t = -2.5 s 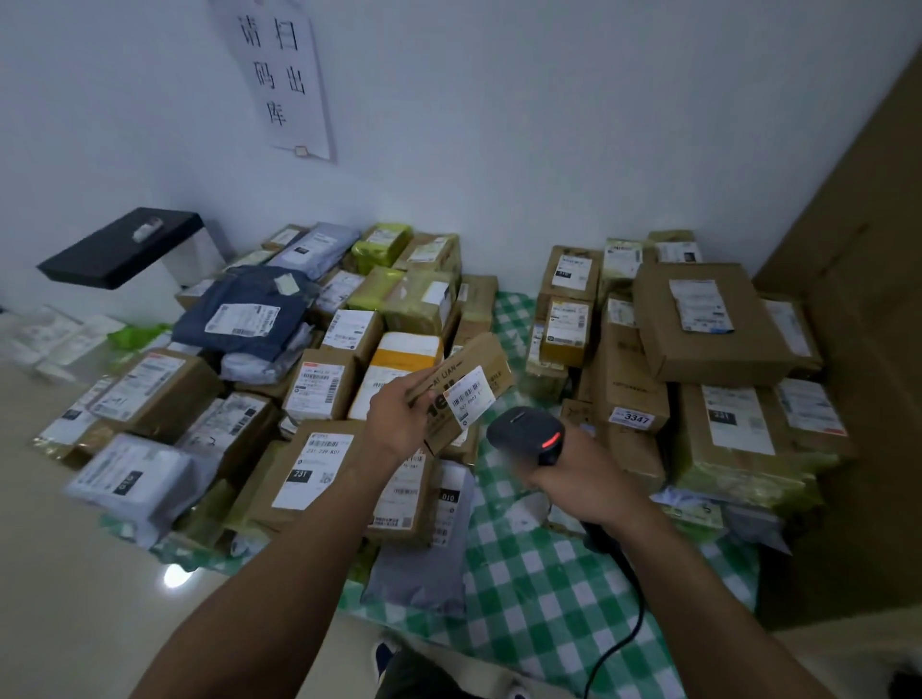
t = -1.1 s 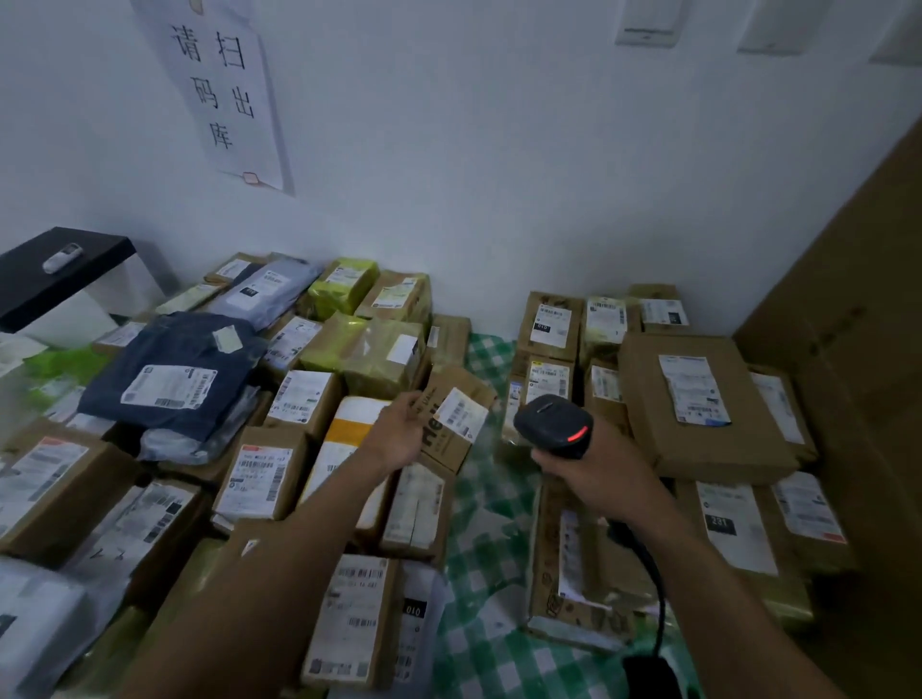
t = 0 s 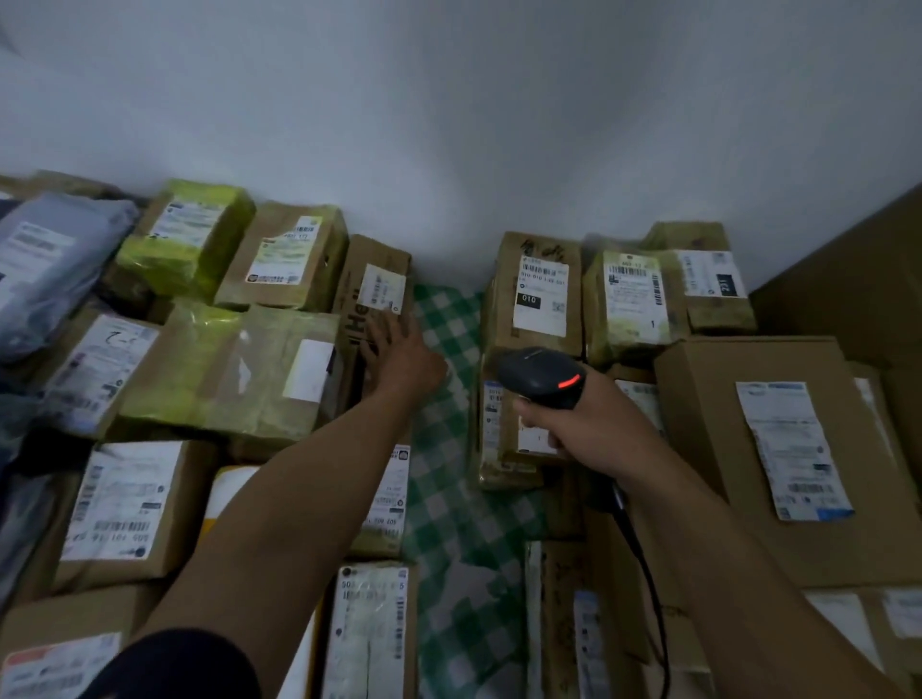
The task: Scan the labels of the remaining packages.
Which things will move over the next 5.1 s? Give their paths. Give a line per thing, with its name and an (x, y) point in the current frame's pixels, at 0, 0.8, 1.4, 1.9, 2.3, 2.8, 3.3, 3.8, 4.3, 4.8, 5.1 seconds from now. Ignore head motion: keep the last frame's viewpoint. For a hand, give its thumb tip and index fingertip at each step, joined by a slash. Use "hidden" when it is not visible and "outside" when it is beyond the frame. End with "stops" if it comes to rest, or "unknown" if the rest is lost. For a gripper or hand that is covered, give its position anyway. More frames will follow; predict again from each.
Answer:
black barcode scanner: (542, 379) (592, 385) (644, 424) outside outside outside outside outside outside outside outside
brown box with handwriting and 010 label: (537, 295) (538, 290) (486, 266) (523, 600) outside outside (481, 611) outside outside outside outside
left hand: (436, 354)/(407, 307) (527, 325)/(507, 317) (493, 336)/(427, 279) outside/(441, 675) outside outside outside/(362, 656) outside outside outside/(526, 683) outside/(506, 635)
right hand: (515, 399)/(522, 374) (561, 404)/(568, 387) (604, 449)/(612, 415) outside/(732, 671) outside outside outside outside outside outside outside

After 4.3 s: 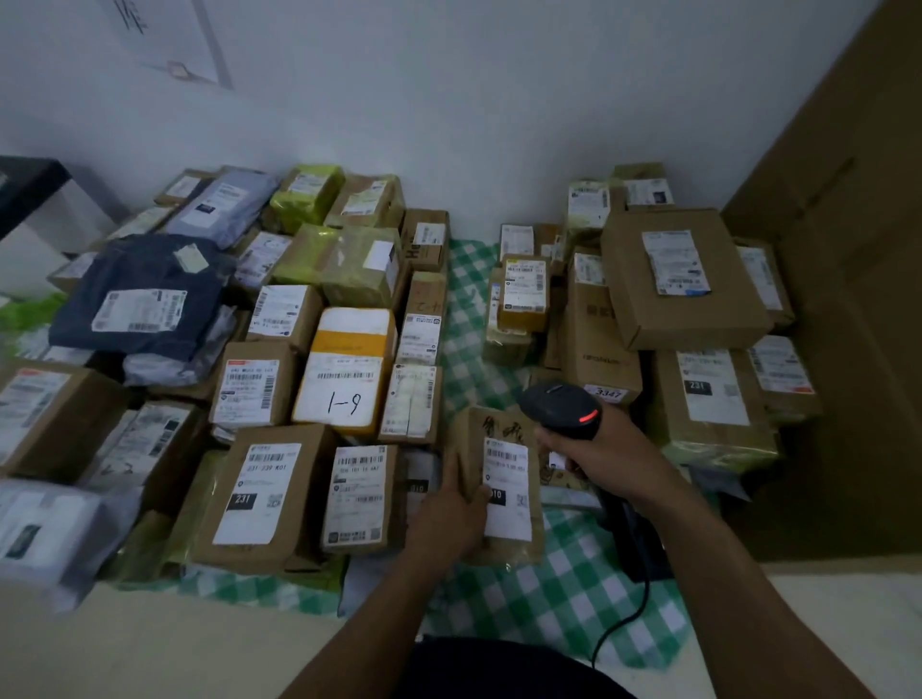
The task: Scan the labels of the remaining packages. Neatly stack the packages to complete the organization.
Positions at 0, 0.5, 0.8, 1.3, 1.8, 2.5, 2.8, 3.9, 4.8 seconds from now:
black barcode scanner: (562, 412) (581, 422) (591, 428) (574, 442) (583, 432) (605, 324) (593, 319) (574, 348) (546, 391)
brown box with handwriting and 010 label: (497, 483) (487, 485) (483, 481) (478, 527) (474, 549) (478, 529) stops
small box with yellow-marked label: (524, 291) (524, 291) (524, 291) (524, 291) (524, 291) (525, 289) (536, 297) (522, 358) (478, 344)
left hand: (487, 482)/(453, 444) (517, 486)/(503, 402) (506, 522)/(500, 415) (513, 557)/(484, 449) (511, 527)/(485, 445) (532, 283)/(505, 268) (531, 311)/(499, 292) (524, 383)/(483, 323) (492, 382)/(431, 309)
right hand: (533, 431)/(538, 413) (557, 442)/(560, 410) (563, 443)/(569, 429) (553, 458)/(561, 446) (560, 450)/(568, 438) (579, 335)/(586, 314) (568, 331)/(578, 312) (549, 369)/(571, 343) (514, 411)/(523, 376)

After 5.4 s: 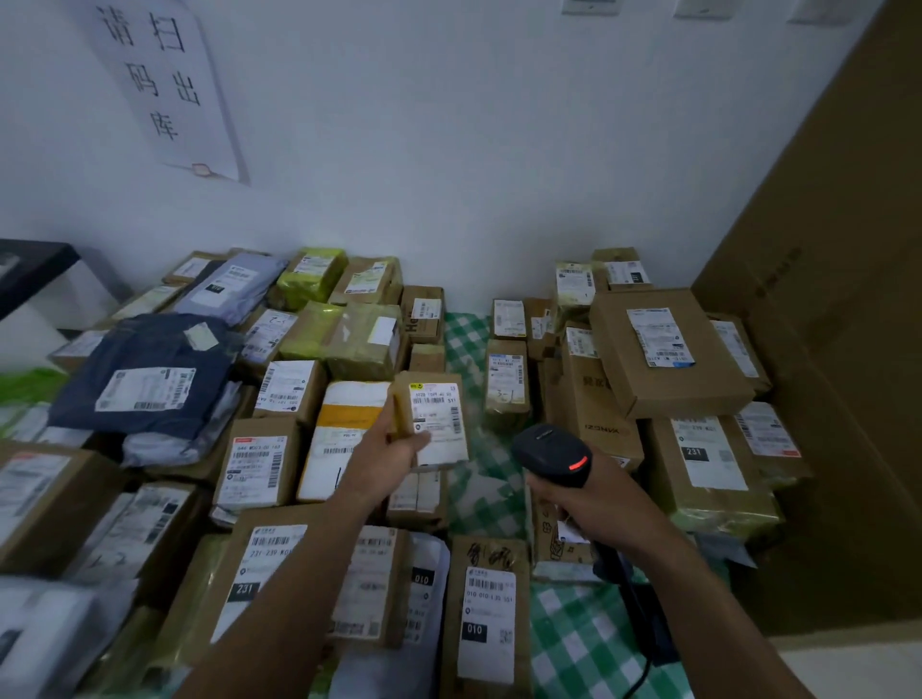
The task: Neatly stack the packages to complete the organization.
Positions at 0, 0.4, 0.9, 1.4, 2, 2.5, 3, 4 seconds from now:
black barcode scanner: (552, 455) (500, 445) (557, 407) (573, 401) (573, 400) (575, 402) (570, 399) (582, 419)
small box with yellow-marked label: (432, 421) (348, 430) (340, 432) stops
left hand: (428, 429)/(407, 386) (331, 434)/(315, 405) (494, 408)/(485, 392) (513, 396)/(497, 387) (535, 416)/(504, 394) (516, 405)/(497, 374) (524, 450)/(479, 374) (515, 413)/(455, 363)
right hand: (526, 476)/(532, 456) (479, 470)/(483, 451) (531, 419)/(540, 395) (550, 414)/(559, 396) (550, 410)/(558, 397) (553, 412)/(557, 404) (543, 417)/(555, 391) (554, 436)/(558, 413)

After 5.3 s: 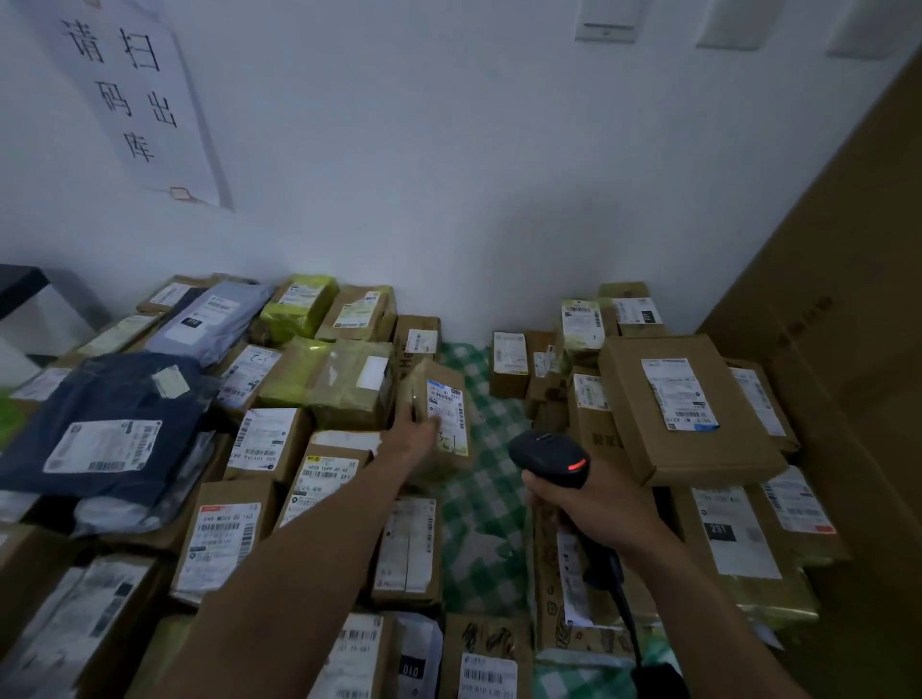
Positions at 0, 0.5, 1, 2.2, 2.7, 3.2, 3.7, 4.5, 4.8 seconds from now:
black barcode scanner: (550, 460) (540, 441) (554, 396) (567, 397) (567, 395) (565, 396) (566, 396) (602, 408) (623, 439)
taped box with blue-marked label: (438, 417) (425, 417) (406, 425) stops
small brown box with full-face white label: (509, 360) (509, 360) (509, 360) (495, 346) (499, 349) (500, 348) (500, 347) (526, 408) (545, 437)
left hand: (435, 414)/(411, 406) (466, 448)/(420, 401) (493, 412)/(472, 372) (501, 367)/(485, 359) (501, 360)/(483, 360) (505, 365)/(488, 356) (501, 353)/(486, 350) (535, 447)/(493, 415) (536, 473)/(487, 432)
right hand: (527, 474)/(528, 471) (517, 451)/(519, 443) (531, 404)/(535, 396) (546, 397)/(550, 401) (546, 395)/(549, 396) (545, 396)/(548, 397) (546, 397)/(549, 397) (566, 405)/(576, 399) (566, 458)/(581, 430)

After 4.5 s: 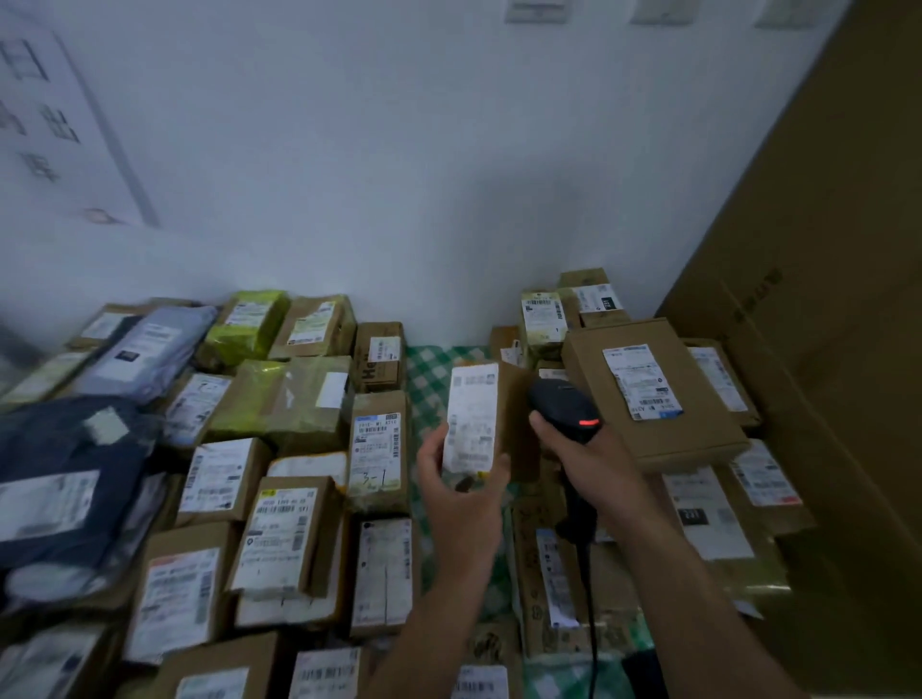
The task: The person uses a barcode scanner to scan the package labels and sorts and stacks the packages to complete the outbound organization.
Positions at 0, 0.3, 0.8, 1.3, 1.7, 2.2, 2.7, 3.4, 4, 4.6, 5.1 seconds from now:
black barcode scanner: (565, 411) (587, 444) (601, 467) (558, 495) (556, 493) (544, 453) (500, 353) (498, 350) (533, 379) (741, 497) (784, 508)
small brown box with full-face white label: (487, 419) (505, 451) (489, 452) (460, 424) (460, 421) (459, 402) (403, 320) (382, 324) (376, 331) stops
left hand: (502, 457)/(455, 428) (501, 491)/(447, 451) (493, 501)/(444, 454) (460, 448)/(419, 396) (458, 443)/(417, 396) (458, 424)/(419, 382) (423, 334)/(382, 313) (399, 345)/(392, 314) (479, 388)/(468, 369) (661, 437)/(617, 403) (675, 468)/(620, 420)
right hand: (528, 413)/(539, 403) (531, 472)/(545, 437) (557, 479)/(578, 452) (527, 520)/(533, 499) (524, 521)/(530, 504) (515, 482)/(519, 454) (475, 369)/(485, 360) (481, 359)/(483, 368) (507, 391)/(513, 386) (705, 508)/(703, 508) (752, 520)/(747, 518)

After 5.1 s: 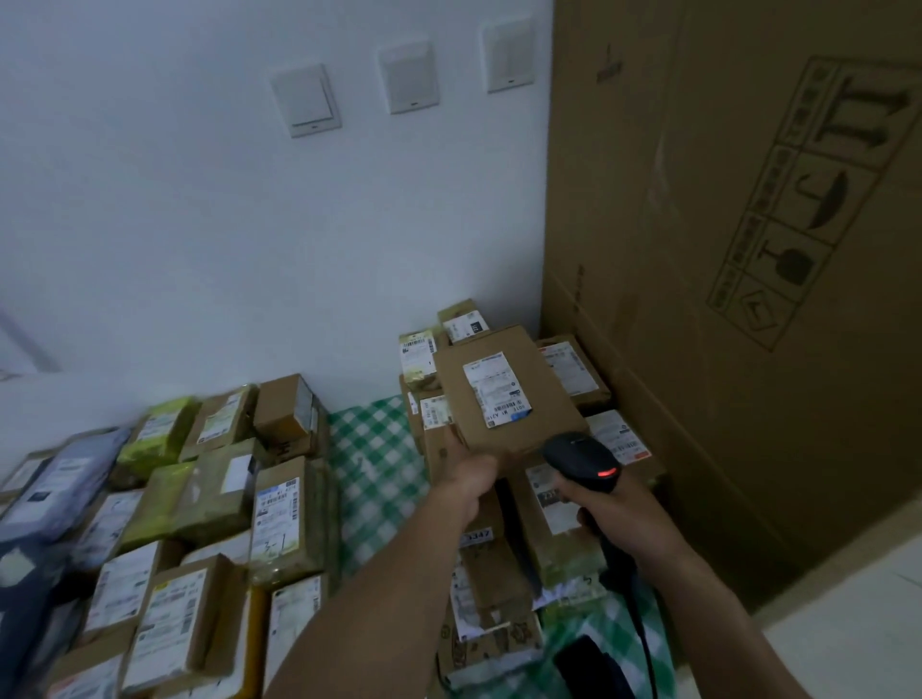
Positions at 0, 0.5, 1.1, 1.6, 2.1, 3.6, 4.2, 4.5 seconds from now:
black barcode scanner: (582, 463) (608, 449) (548, 473) (509, 486) (501, 496) (461, 516) (436, 575) (426, 592)
large flat cardboard box: (506, 398) (492, 414) (436, 435) (399, 408) (386, 413) (360, 547) outside outside
left hand: (518, 456)/(475, 427) (511, 503)/(440, 442) (450, 503)/(388, 468) (420, 475)/(334, 451) (410, 478)/(323, 458) (340, 579)/(303, 557) outside outside
right hand: (556, 481)/(561, 481) (573, 463)/(594, 432) (517, 503)/(530, 456) (484, 520)/(491, 476) (479, 529)/(486, 512) (443, 546)/(441, 520) (422, 610)/(417, 588) (411, 628)/(408, 610)

